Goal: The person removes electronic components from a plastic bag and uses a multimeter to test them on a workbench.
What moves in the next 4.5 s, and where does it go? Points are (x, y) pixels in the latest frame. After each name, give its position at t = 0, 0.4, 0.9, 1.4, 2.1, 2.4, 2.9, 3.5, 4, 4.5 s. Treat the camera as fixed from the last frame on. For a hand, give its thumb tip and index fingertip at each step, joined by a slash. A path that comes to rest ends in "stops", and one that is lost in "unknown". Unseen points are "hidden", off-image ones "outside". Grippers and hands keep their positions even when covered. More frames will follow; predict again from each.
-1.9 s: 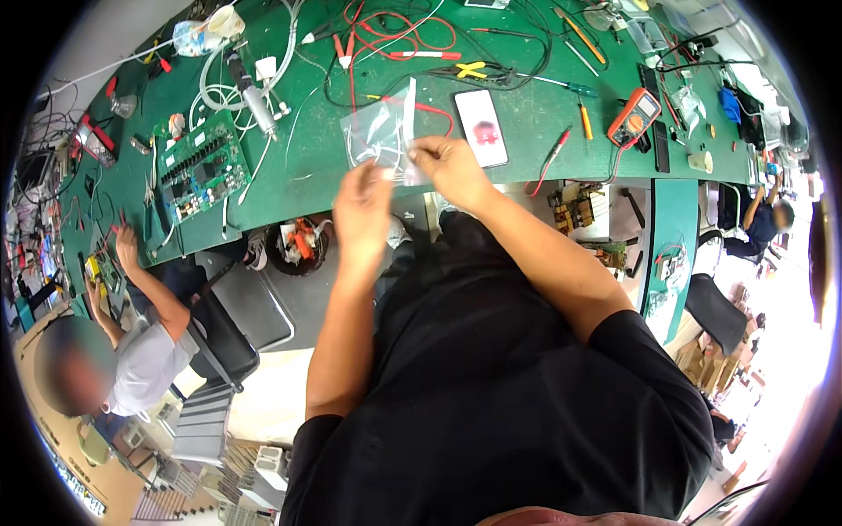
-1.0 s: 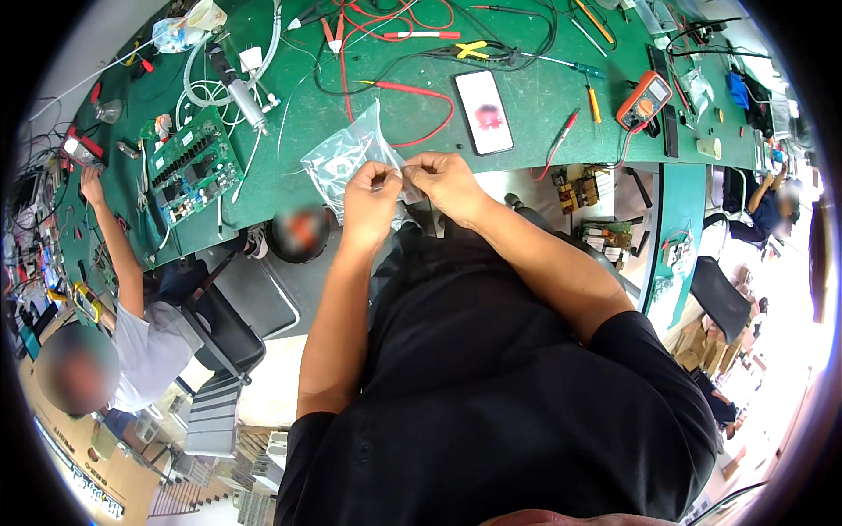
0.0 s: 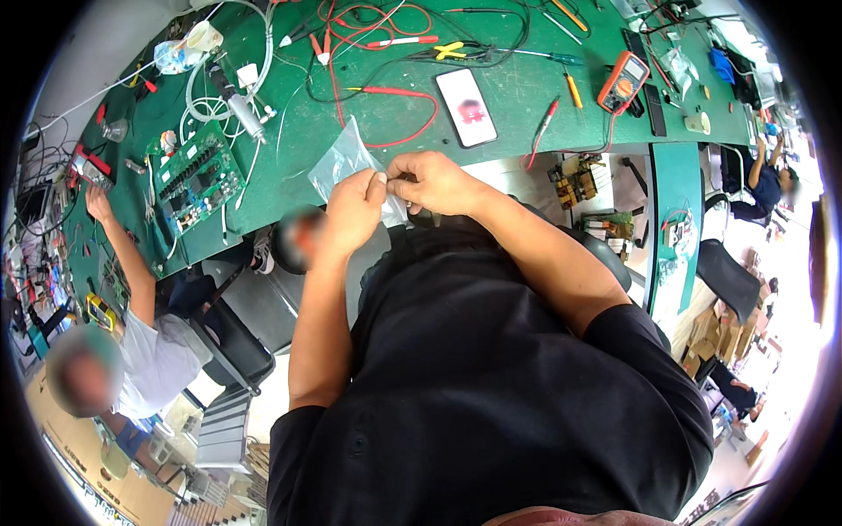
clear plastic zip bag: (345, 166) (373, 164) (452, 187) (418, 225) (373, 270) (371, 243) (368, 231) (403, 204) (402, 206) (385, 180)
left hand: (381, 175)/(374, 195) (383, 187)/(376, 196) (389, 192)/(386, 208) (383, 218)/(381, 215) (349, 240)/(338, 259) (340, 233)/(329, 253) (420, 230)/(402, 247) (356, 190)/(360, 186) (361, 191)/(370, 182) (329, 185)/(334, 179)
right hand: (394, 185)/(393, 187) (394, 194)/(395, 191) (403, 194)/(413, 196) (384, 212)/(389, 210) (417, 229)/(422, 229) (436, 197)/(452, 197) (413, 228)/(392, 203) (417, 223)/(423, 160) (413, 198)/(416, 204) (452, 175)/(451, 181)

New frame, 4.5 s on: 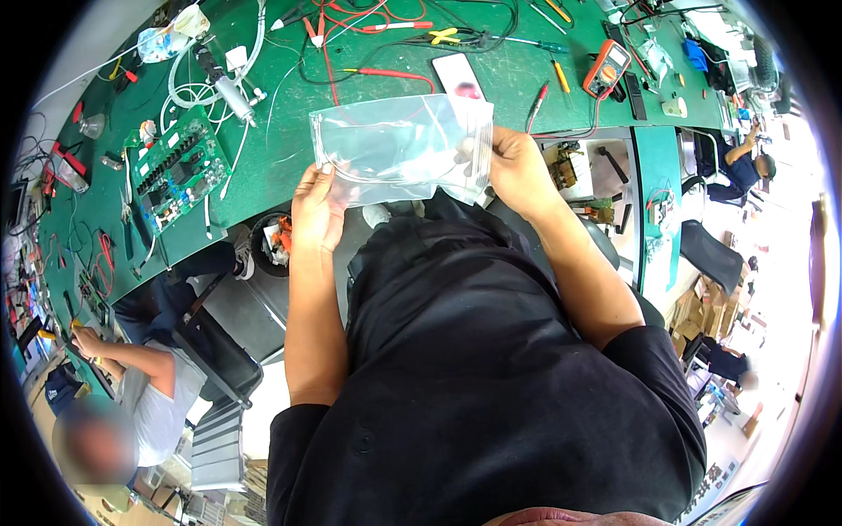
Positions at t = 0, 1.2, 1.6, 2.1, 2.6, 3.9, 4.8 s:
clear plastic zip bag: (400, 149) (335, 131) (346, 106) stops
white wire component: (401, 181) (418, 60) (385, 55) (386, 68) (413, 77) (481, 106) (573, 71)
left hand: (328, 165)/(333, 159) (286, 157)/(287, 153) (347, 101)/(341, 98) (354, 74)/(355, 67) (334, 92)/(336, 83) (485, 89)/(486, 87) (602, 55)/(584, 46)
right hand: (464, 147)/(461, 155) (472, 16)/(456, 19) (436, 18)/(424, 23) (445, 48)/(474, 31) (450, 52)/(439, 54) (587, 107)/(590, 108) (596, 81)/(599, 79)

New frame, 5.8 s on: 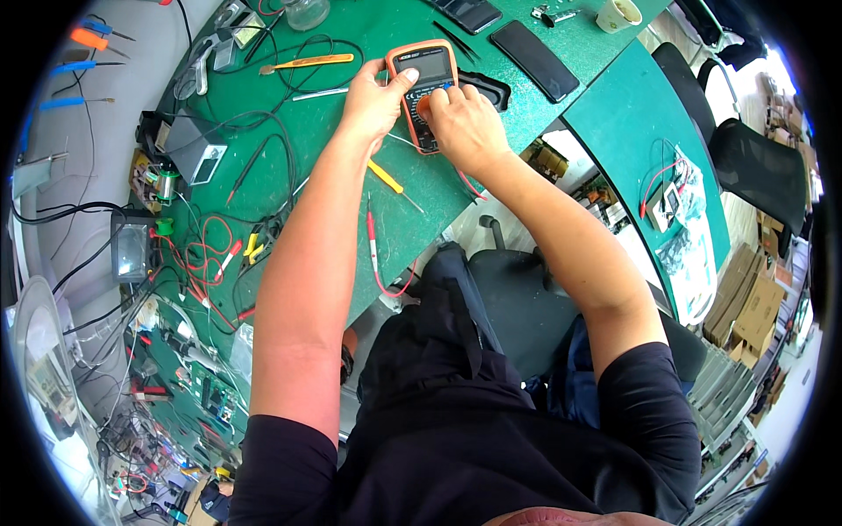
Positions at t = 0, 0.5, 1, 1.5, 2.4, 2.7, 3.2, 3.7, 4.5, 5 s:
white wire component: (396, 137) (397, 137) (398, 138) (374, 151) (333, 366) (353, 381) (327, 404) (300, 406) (412, 365) (360, 359)
red multimeter probe: (372, 237) (372, 237) (372, 237) (372, 237) (363, 287) (355, 338) (329, 380) (298, 386) (447, 346) (386, 344)
black multimeter lead: hidden hidden hidden hidden (452, 204) (452, 204) (476, 227) (503, 209) (518, 264) (549, 228)
left hand: (418, 73)/(395, 63) (422, 74)/(397, 65) (424, 73)/(398, 63) (369, 75)/(358, 83) (310, 323)/(312, 315) (332, 339)/(332, 330) (288, 375)/(290, 369) (253, 379)/(256, 372) (465, 310)/(455, 306) (379, 310)/(372, 307)
right hand: (435, 115)/(441, 111) (443, 118)/(440, 110) (445, 118)/(440, 111) (443, 146)/(457, 138) (357, 304)/(360, 292) (356, 355)/(360, 339) (497, 214)/(488, 218) (540, 204)/(531, 199) (593, 252)/(563, 219) (717, 210)/(701, 193)

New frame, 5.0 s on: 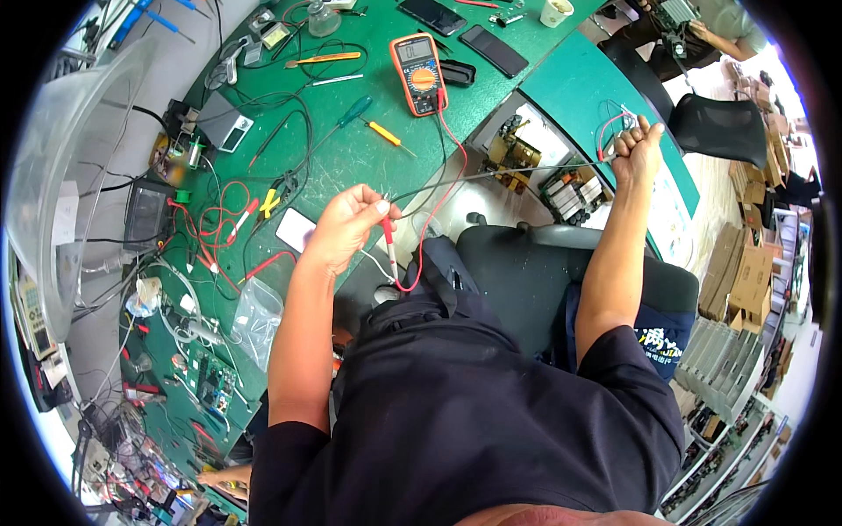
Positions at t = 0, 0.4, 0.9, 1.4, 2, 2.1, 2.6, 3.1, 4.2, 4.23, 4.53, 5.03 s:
white wire component: (368, 258) (386, 255) (373, 282) (371, 291) (372, 294) (369, 294) (371, 303) stops
red multimeter probe: (391, 245) (408, 239) (390, 266) (388, 270) (392, 272) (394, 276) (385, 273) stops
black multimeter lead: (520, 170) (466, 154) (384, 198) (379, 204) (377, 207) (379, 205) (374, 213) (375, 215) (381, 208) stops
left hand: (386, 204)/(380, 207) (394, 197)/(391, 202) (374, 231)/(370, 231) (370, 236)/(370, 235) (365, 243)/(362, 238) (363, 242)/(361, 237) (362, 247)/(364, 247) stops
right hand: (652, 122)/(636, 116) (528, 109)/(517, 103) (395, 226)/(380, 219) (397, 234)/(378, 227) (398, 248)/(379, 240) (398, 248)/(380, 242) (395, 264)/(383, 258) (395, 270)/(382, 261) stops

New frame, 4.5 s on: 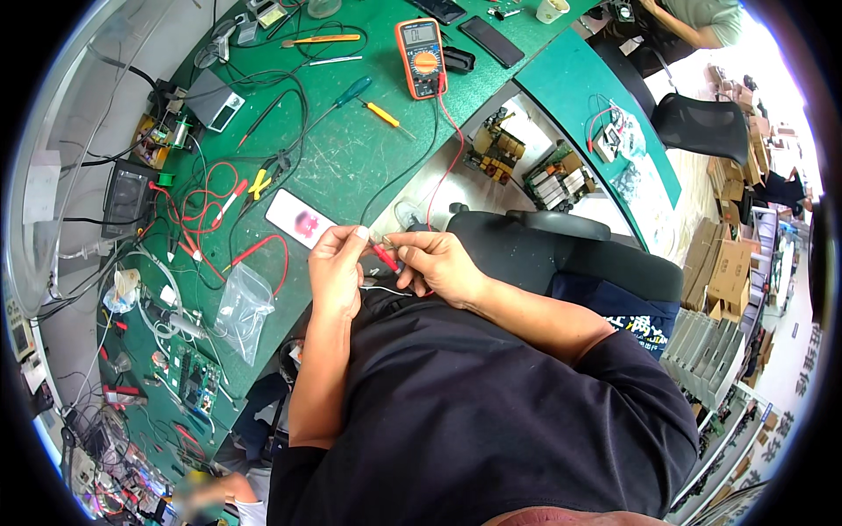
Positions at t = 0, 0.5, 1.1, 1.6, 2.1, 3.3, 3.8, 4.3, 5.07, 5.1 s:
white wire component: (368, 288) (372, 286) (374, 287) (375, 287) (368, 293) (369, 307) (370, 302) (373, 293) (388, 212) (393, 200)
red multimeter probe: (387, 259) (389, 256) (390, 257) (392, 257) (387, 262) (385, 276) (382, 270) (386, 264) (405, 190) (412, 179)
black multimeter lead: (397, 178) (398, 176) (398, 177) (396, 179) (392, 181) (391, 184) (393, 182) (395, 182) (425, 147) (429, 142)
left hand: (360, 228)/(361, 231) (363, 227)/(363, 229) (366, 227)/(366, 227) (369, 232)/(368, 228) (361, 238)/(362, 237) (353, 258)/(354, 258) (353, 251)/(354, 252) (358, 242)/(359, 246) (380, 154)/(377, 155) (387, 142)/(384, 144)
right hand: (403, 251)/(384, 242) (402, 247)/(387, 243) (405, 248)/(390, 241) (407, 246)/(392, 240) (403, 253)/(390, 246) (392, 266)/(382, 263) (391, 261)/(382, 260) (395, 254)/(386, 253) (448, 110)/(454, 102) (445, 100)/(450, 91)

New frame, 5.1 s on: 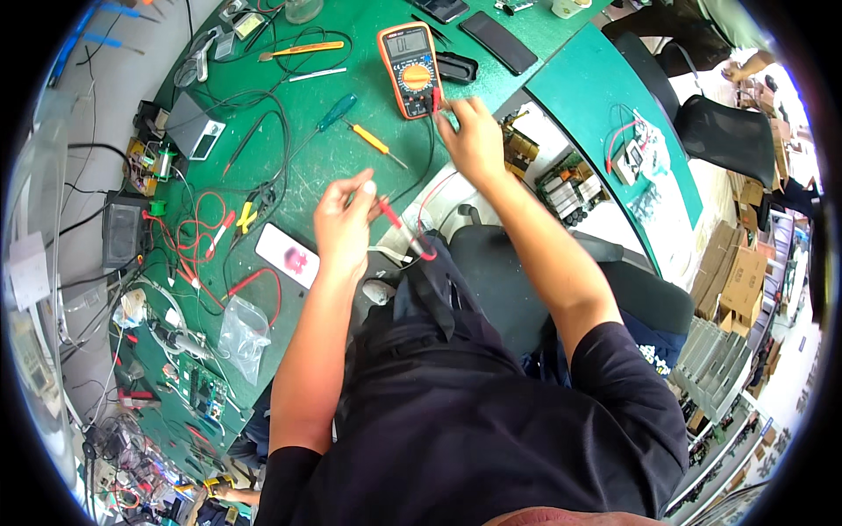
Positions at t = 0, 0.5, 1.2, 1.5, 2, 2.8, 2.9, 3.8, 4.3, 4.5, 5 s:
white wire component: (378, 250) (418, 168) (423, 161) (424, 161) (422, 164) (418, 175) (418, 175) (416, 171) (420, 159) stops
red multimeter probe: (399, 225) (427, 138) (435, 137) (435, 137) (434, 137) (429, 145) (429, 144) (430, 153) (427, 137) stops
black multimeter lead: (418, 180) (443, 133) (447, 137) (447, 137) (446, 134) (432, 132) (431, 131) (431, 130) (445, 134) stops
left hand: (370, 183)/(367, 183) (408, 104)/(404, 106) (414, 102)/(412, 104) (414, 101)/(412, 104) (410, 106)/(409, 109) (414, 120)/(412, 121) (414, 120)/(413, 121) (412, 118)/(411, 122) (407, 101)/(404, 104) stops
right hand: (439, 123)/(445, 113) (414, 90)/(422, 81) (411, 89)/(422, 84) (409, 87)/(423, 82) (429, 83)/(435, 80) (439, 133)/(431, 130) (439, 134)/(431, 131) (437, 132)/(429, 132) (419, 90)/(430, 82) stops

